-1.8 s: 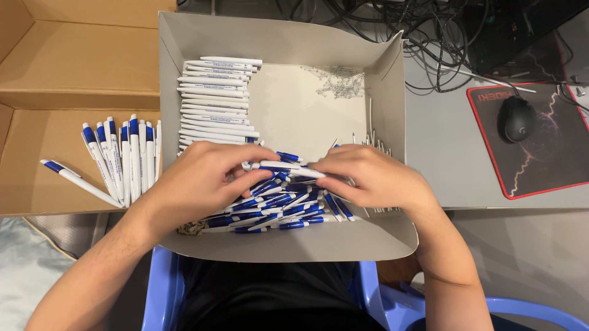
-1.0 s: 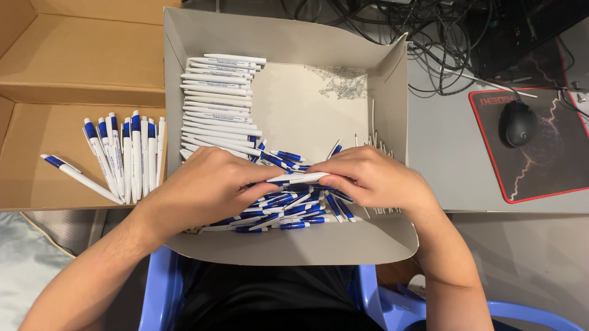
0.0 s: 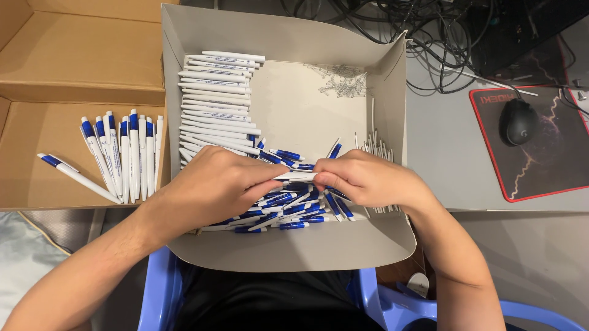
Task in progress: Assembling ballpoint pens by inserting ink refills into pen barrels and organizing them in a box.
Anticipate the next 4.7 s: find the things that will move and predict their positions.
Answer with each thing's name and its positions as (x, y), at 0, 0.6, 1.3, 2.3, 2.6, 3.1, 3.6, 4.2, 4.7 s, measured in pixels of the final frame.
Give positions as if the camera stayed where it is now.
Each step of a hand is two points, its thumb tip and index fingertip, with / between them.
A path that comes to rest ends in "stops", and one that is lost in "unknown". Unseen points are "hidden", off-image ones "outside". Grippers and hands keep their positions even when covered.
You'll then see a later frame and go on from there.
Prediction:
left hand: (278, 182)/(268, 186) (278, 187)/(286, 178) (277, 187)/(283, 176) (277, 187)/(283, 180) stops
right hand: (319, 177)/(320, 192) (319, 176)/(316, 174) (318, 178)/(312, 180) (320, 183)/(317, 173) (321, 177)/(318, 181) stops

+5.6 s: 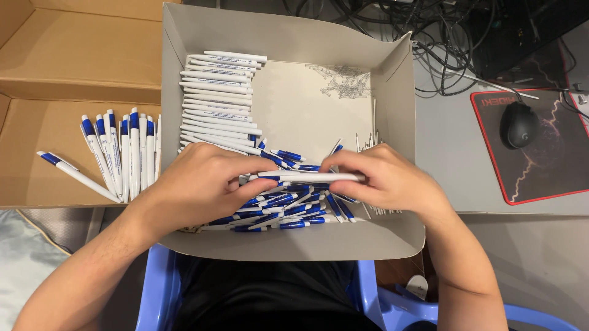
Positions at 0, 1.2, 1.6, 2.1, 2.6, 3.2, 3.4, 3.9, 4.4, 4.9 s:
white pen with blue top: (306, 177) (307, 174) (305, 169) (198, 142) (78, 112) (136, 152) stops
left hand: (271, 185)/(278, 180) (272, 182)/(277, 177) (272, 177)/(277, 158) unknown
right hand: (332, 185)/(325, 174) (333, 180)/(325, 176) (332, 176)/(328, 178) (324, 188)/(320, 183) (333, 200)/(347, 199) (341, 187)/(353, 189) (355, 182)/(370, 186) (360, 187)/(370, 192) (354, 175)/(364, 176) (349, 177)/(356, 177)

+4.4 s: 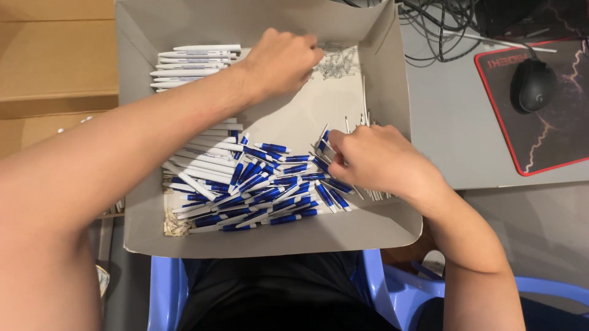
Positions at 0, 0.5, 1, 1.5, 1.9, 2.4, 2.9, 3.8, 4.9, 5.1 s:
thin white ink refill: (337, 163) (336, 161) (327, 138) (313, 143) (313, 143) (308, 147) (308, 146) (309, 143) (312, 147) (311, 151)
small metal spring: hidden hidden (300, 101) (280, 133) (280, 134) hidden hidden (288, 139) (287, 151) hidden
left hand: (301, 64)/(304, 65) (294, 82)/(302, 88) (288, 98)/(287, 103) (270, 135)/(272, 130) (268, 136)/(270, 131) (284, 152)/(288, 149) (298, 147)/(303, 141) (207, 166)/(212, 160) (257, 158)/(256, 153) (266, 160)/(266, 153)
right hand: (340, 158)/(352, 158) (335, 161)/(344, 160) (332, 139)/(333, 138) (327, 146)/(321, 145) (326, 146)/(322, 145) (314, 147)/(313, 148) (314, 137)/(318, 143) (313, 141)/(309, 146) (306, 148)/(303, 150) (306, 153)/(301, 153)

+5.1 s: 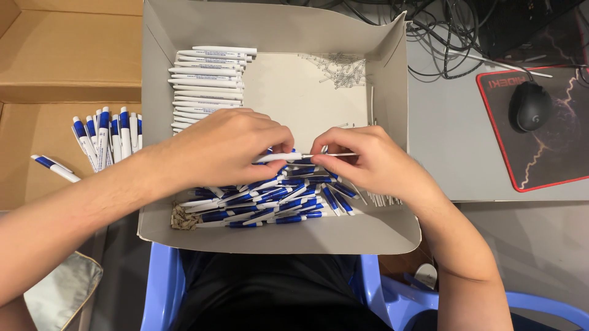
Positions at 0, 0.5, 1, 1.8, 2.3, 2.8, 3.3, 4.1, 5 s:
white pen barrel: (270, 158) (289, 154) (310, 156) (309, 160) (310, 160) (310, 160) (309, 164) (308, 167) (310, 169)
small cream plastic click piece: hidden hidden hidden hidden hidden hidden (284, 163) (303, 161) (309, 158)
left hand: (281, 161)/(280, 154) (287, 161)/(297, 150) (307, 170)/(306, 155) (184, 187)/(175, 196) (181, 186)/(173, 197) (185, 173)/(180, 187) (279, 169)/(281, 169) (296, 166)/(301, 161) (298, 161)/(311, 168)
right hand: (318, 156)/(314, 156) (320, 162)/(308, 130) (311, 174)/(311, 162) (316, 170)/(313, 171) (317, 171)/(312, 171) (316, 171)/(313, 171) (312, 176)/(319, 176) stops

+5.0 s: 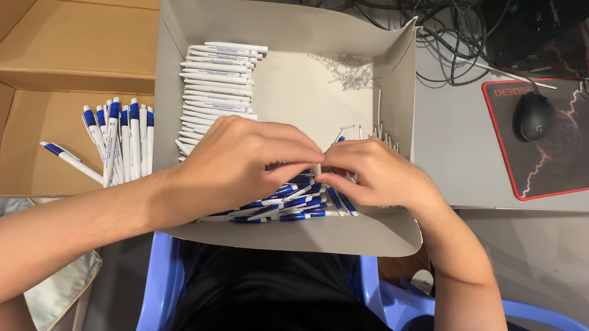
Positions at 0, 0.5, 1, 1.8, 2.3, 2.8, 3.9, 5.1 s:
white pen barrel: (318, 169) (320, 164) (321, 165) (322, 164) (323, 164) (323, 165) (326, 158) (326, 147)
small cream plastic click piece: (320, 157) (324, 155) (326, 157) (331, 155) (333, 154) (333, 155) (336, 143) (326, 133)
left hand: (308, 160)/(321, 168) (317, 158)/(322, 164) (317, 161)/(324, 163) (331, 162)/(343, 164) (328, 148)/(338, 151) (329, 151)/(343, 153) (334, 144)/(341, 147) (284, 141)/(289, 134)
right hand: (320, 177)/(324, 178) (322, 174)/(331, 176) (321, 174)/(329, 175) (323, 175)/(315, 168) (326, 172)/(323, 174) (324, 174)/(321, 170) (327, 168)/(325, 174) (329, 159)/(328, 160)

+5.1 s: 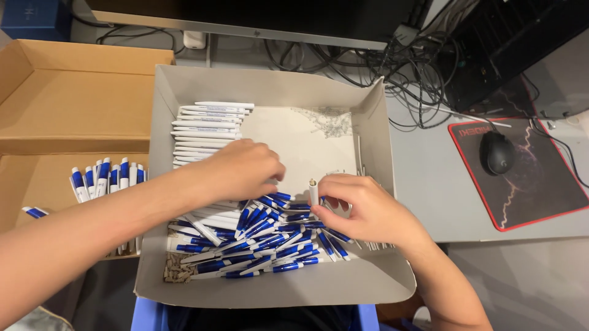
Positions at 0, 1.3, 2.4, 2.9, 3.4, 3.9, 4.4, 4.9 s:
small cream plastic click piece: (313, 182) (296, 190) hidden hidden hidden hidden hidden hidden
blue pen top with white clip: hidden (269, 177) (268, 187) (267, 202) (266, 206) (267, 209) stops
left hand: (273, 189)/(277, 181) (268, 184)/(273, 180) (263, 192)/(271, 184) (269, 209)/(276, 204) (269, 212)/(276, 202) stops
right hand: (318, 206)/(316, 208) (321, 203)/(312, 207) (319, 196)/(298, 193) (317, 200)/(296, 195) (313, 203)/(294, 203) (313, 205)/(305, 209) stops

